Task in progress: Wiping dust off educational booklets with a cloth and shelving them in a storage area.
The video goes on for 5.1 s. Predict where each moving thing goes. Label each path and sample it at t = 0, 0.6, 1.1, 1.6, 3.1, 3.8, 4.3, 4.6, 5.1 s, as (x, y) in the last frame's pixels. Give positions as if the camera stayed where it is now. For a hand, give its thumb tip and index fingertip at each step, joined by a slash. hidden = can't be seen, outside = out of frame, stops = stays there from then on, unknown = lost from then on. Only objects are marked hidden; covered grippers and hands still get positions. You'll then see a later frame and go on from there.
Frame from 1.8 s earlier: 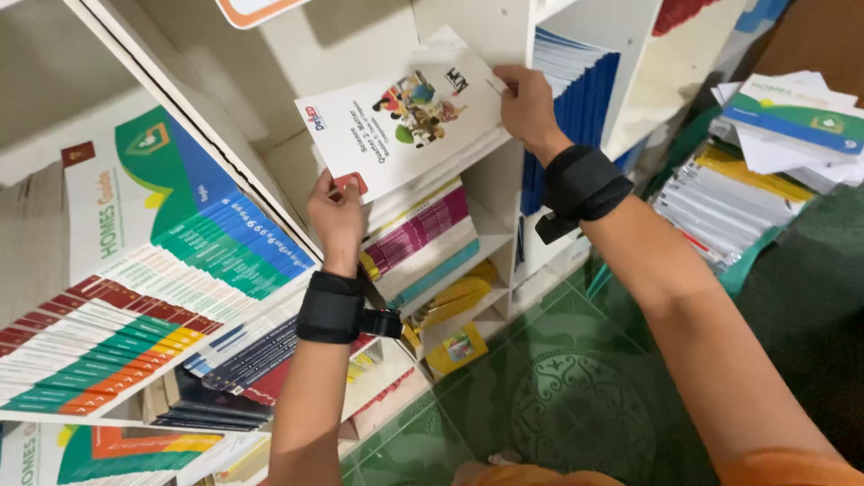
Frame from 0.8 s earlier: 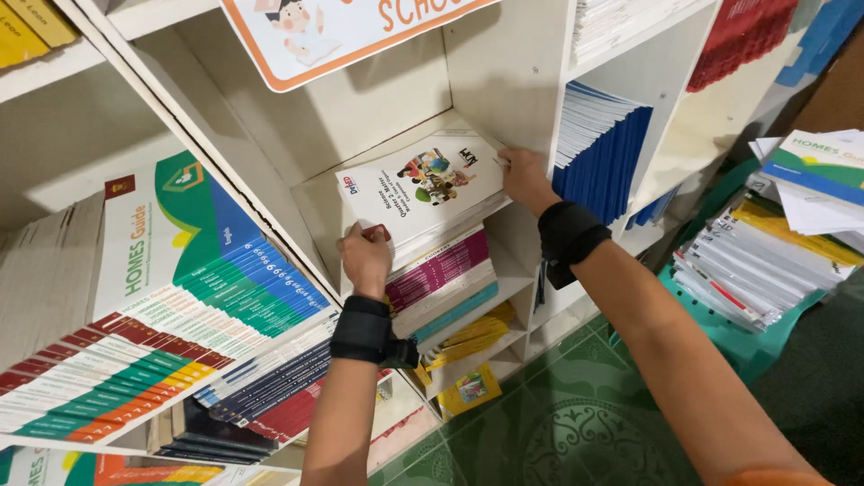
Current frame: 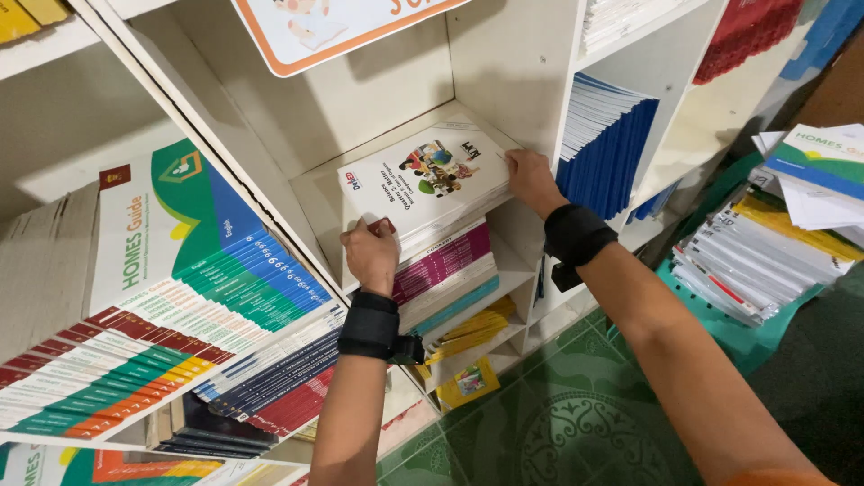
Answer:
white science booklet: (427, 175) (442, 184) (752, 192) stops
left hand: (386, 224)/(376, 226) (440, 212)/(422, 196) (640, 234)/(631, 216) outside outside outside outside outside outside
right hand: (511, 158)/(508, 159) (533, 176)/(533, 162) (700, 236)/(705, 217) outside outside outside outside outside outside

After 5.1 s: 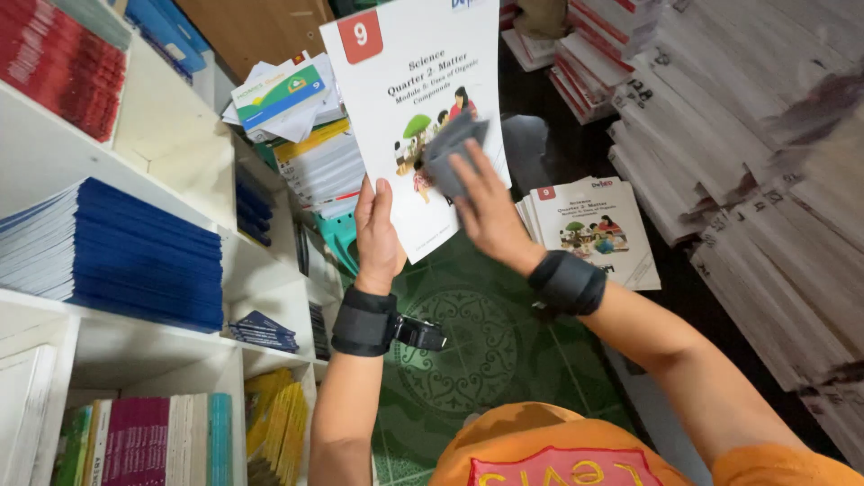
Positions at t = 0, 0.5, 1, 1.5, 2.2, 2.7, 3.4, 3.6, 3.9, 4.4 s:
white science booklet: (423, 119) (417, 133) (442, 142) (408, 131) (432, 179) (448, 161) (463, 157) (457, 137) (464, 155) (455, 145)
dark gray cloth: (455, 153) (409, 113) (475, 81) (481, 154) (513, 173) (575, 111) (494, 96) (431, 133) (509, 92) (477, 96)
left hand: (382, 182)/(388, 156) (383, 195)/(385, 167) (404, 203)/(410, 178) (378, 197)/(384, 169) (404, 186)/(359, 160) (369, 188)/(376, 174) (406, 192)/(414, 176) (395, 184)/(408, 174) (403, 188)/(415, 176) (394, 189)/(403, 172)
right hand: (461, 201)/(456, 155) (423, 166)/(418, 110) (465, 126)/(476, 68) (479, 194)/(480, 152) (532, 200)/(513, 159) (544, 130)/(551, 94) (472, 132)/(500, 83) (430, 183)/(430, 134) (494, 130)/(503, 83) (465, 143)/(474, 95)

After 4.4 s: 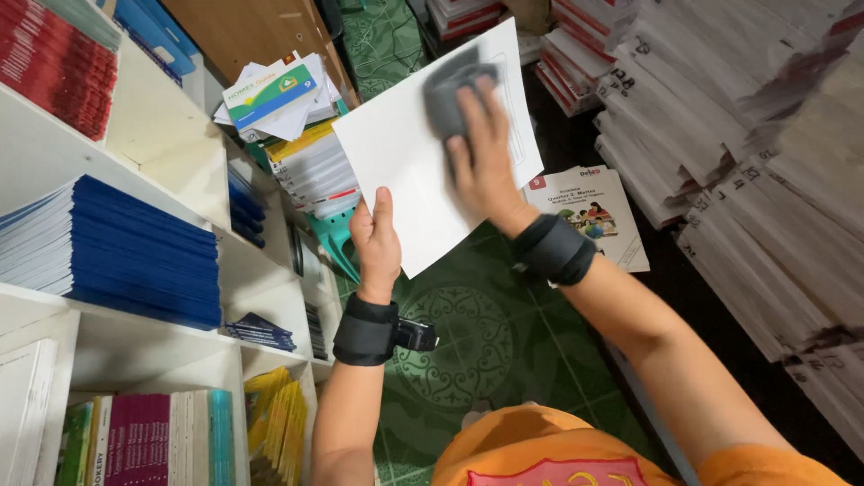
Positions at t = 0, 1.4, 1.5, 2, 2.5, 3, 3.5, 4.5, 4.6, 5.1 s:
white science booklet: (439, 146) (421, 155) (426, 156) (416, 147) (431, 154) (454, 161) (425, 141) (477, 141) (477, 143) (504, 139)
dark gray cloth: (459, 94) (501, 127) (505, 112) (427, 198) (510, 152) (555, 124) (506, 151) (555, 181) (567, 194) (582, 223)
left hand: (381, 192)/(391, 175) (372, 201)/(381, 184) (379, 203)/(387, 187) (364, 189)/(385, 191) (400, 186)/(352, 157) (403, 198)/(405, 183) (391, 192)/(398, 180) (452, 183)/(458, 170) (458, 188)/(461, 179) (489, 182)/(480, 165)
right hand: (452, 143)/(458, 94) (485, 162)/(487, 117) (493, 142)/(503, 95) (436, 262)/(415, 198) (484, 176)/(486, 142) (513, 120)/(523, 83) (475, 176)/(515, 131) (551, 200)/(558, 167) (561, 210)/(569, 181) (560, 226)/(576, 201)

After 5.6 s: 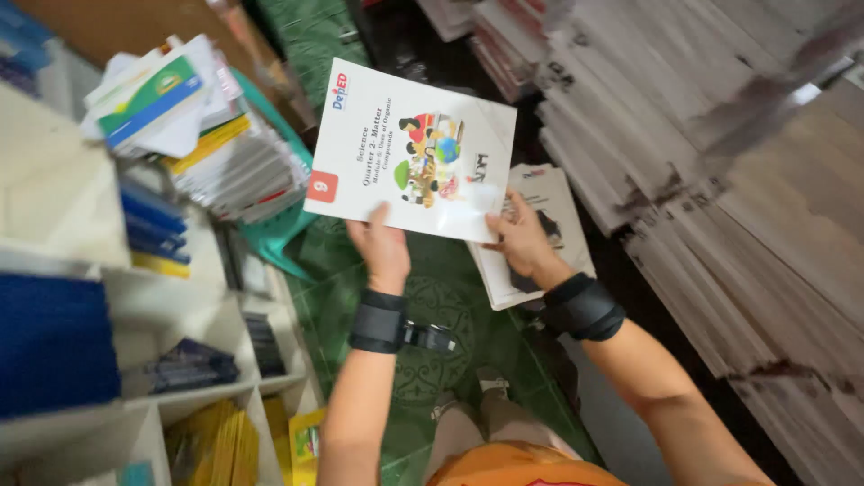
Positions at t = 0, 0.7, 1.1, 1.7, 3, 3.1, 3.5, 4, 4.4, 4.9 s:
white science booklet: (412, 151) (213, 307) outside outside outside outside outside outside stops
left hand: (384, 205)/(357, 182) (175, 448)/(126, 437) outside outside outside outside outside outside outside outside
right hand: (487, 214)/(492, 189) (337, 290)/(323, 262) (159, 478)/(124, 456) outside outside outside outside outside outside outside

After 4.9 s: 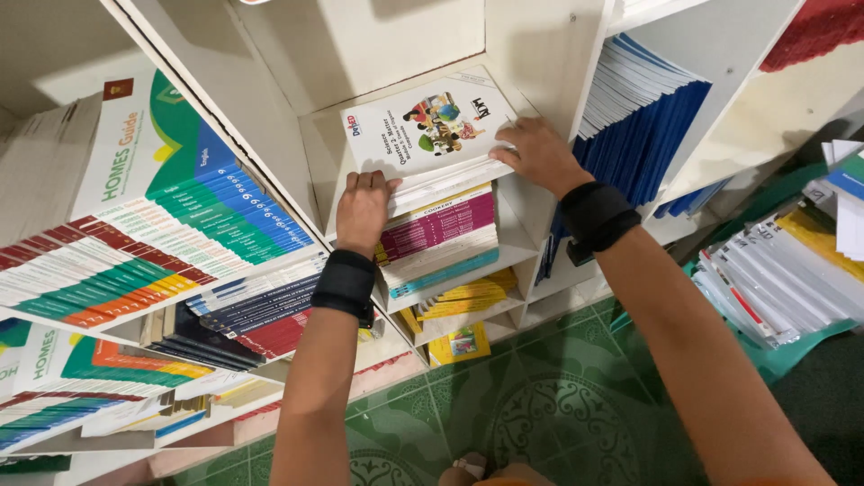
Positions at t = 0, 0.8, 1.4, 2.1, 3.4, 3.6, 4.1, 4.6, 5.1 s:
white science booklet: (432, 130) (435, 135) (434, 135) (434, 136) (468, 141) (468, 141) hidden hidden hidden
left hand: (397, 184)/(378, 181) (403, 201)/(379, 183) (399, 199)/(371, 183) (397, 205)/(374, 185) (560, 248)/(553, 225) (659, 310)/(657, 285) outside outside outside
right hand: (492, 154)/(496, 139) (494, 165)/(503, 135) (498, 170)/(511, 132) (500, 168)/(510, 136) (598, 255)/(614, 227) (688, 332)/(712, 306) outside outside outside

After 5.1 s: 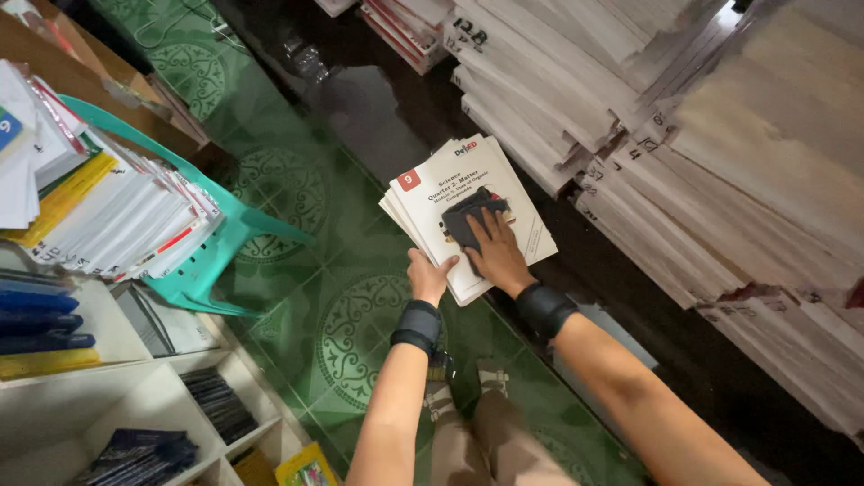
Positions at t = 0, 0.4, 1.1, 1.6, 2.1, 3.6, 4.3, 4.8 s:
white science booklet: (470, 213) (472, 215) (464, 223) (392, 213) (376, 238) (279, 299) (289, 307) (282, 285)
dark gray cloth: (473, 219) (507, 220) (441, 173) (358, 232) (356, 126) (386, 239) (377, 151) (293, 211)
left hand: (457, 255)/(426, 254) (452, 255)/(433, 259) (409, 264)/(405, 238) (335, 279)/(329, 251) (322, 312)/(315, 279) (233, 276)/(126, 277) (249, 325)/(258, 291) (289, 326)/(301, 297)
right hand: (466, 250)/(470, 215) (504, 243)/(505, 213) (454, 207)/(442, 167) (371, 271)/(349, 228) (368, 168)/(370, 97) (395, 279)/(388, 246) (367, 171)/(391, 102) (325, 245)/(306, 185)

